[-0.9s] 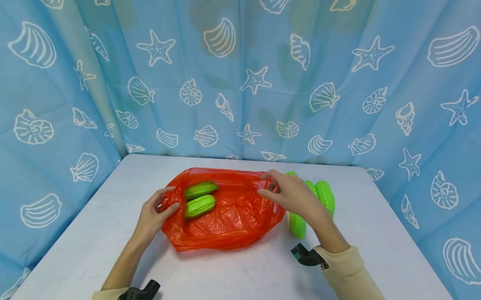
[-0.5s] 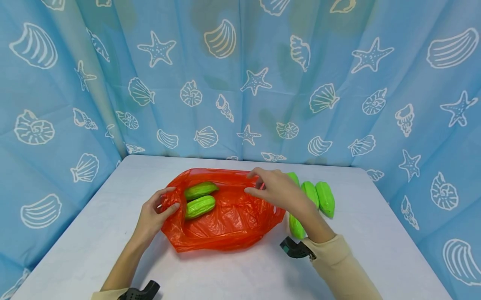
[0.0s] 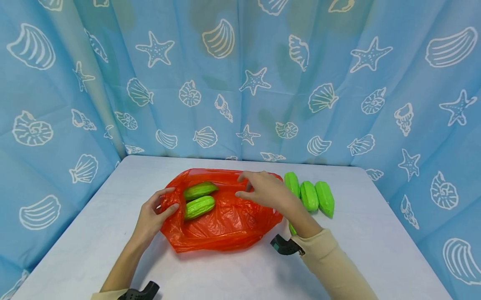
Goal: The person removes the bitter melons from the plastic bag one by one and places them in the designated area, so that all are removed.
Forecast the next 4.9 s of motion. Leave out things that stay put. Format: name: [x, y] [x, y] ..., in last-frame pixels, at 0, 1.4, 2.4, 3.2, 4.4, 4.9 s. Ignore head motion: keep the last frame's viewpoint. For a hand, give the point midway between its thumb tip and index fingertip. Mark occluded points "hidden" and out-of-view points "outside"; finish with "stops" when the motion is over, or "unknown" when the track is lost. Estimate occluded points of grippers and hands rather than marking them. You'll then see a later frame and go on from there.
green bitter melon: [199, 207] [199, 207] [198, 207] [196, 208] [205, 208] [213, 205]
right hand: [242, 188] [228, 201] [207, 203] [197, 206] [208, 206] [216, 203]

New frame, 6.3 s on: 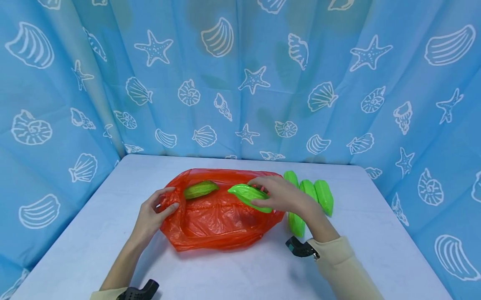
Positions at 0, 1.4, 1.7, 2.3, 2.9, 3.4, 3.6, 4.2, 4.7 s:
green bitter melon: [250, 197] [302, 206] [311, 210] [319, 217] [321, 221] [318, 220] [316, 218] stops
right hand: [252, 194] [300, 195] [307, 199] [314, 205] [315, 209] [313, 207] stops

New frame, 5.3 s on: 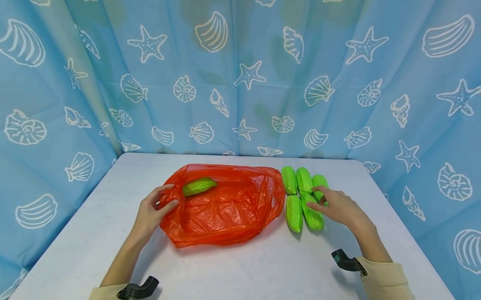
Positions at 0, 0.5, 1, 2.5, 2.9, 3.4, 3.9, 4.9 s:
right hand: [311, 196] [295, 185] [268, 179] [210, 192] [204, 190] stops

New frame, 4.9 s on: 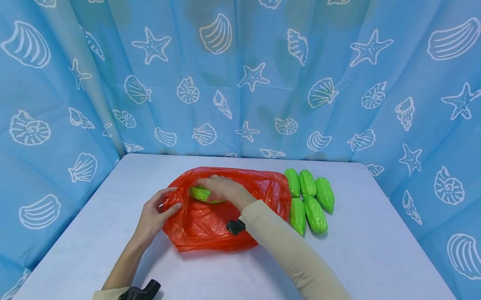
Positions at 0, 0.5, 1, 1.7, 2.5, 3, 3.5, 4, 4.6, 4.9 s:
green bitter melon: [205, 195] [209, 196] [216, 198] [229, 197] [254, 197] [276, 194] [299, 197] [320, 207] [339, 219] [344, 223]
right hand: [205, 192] [208, 194] [213, 195] [229, 194] [252, 192] [274, 188] [295, 192] [317, 201] [335, 210] [339, 214]

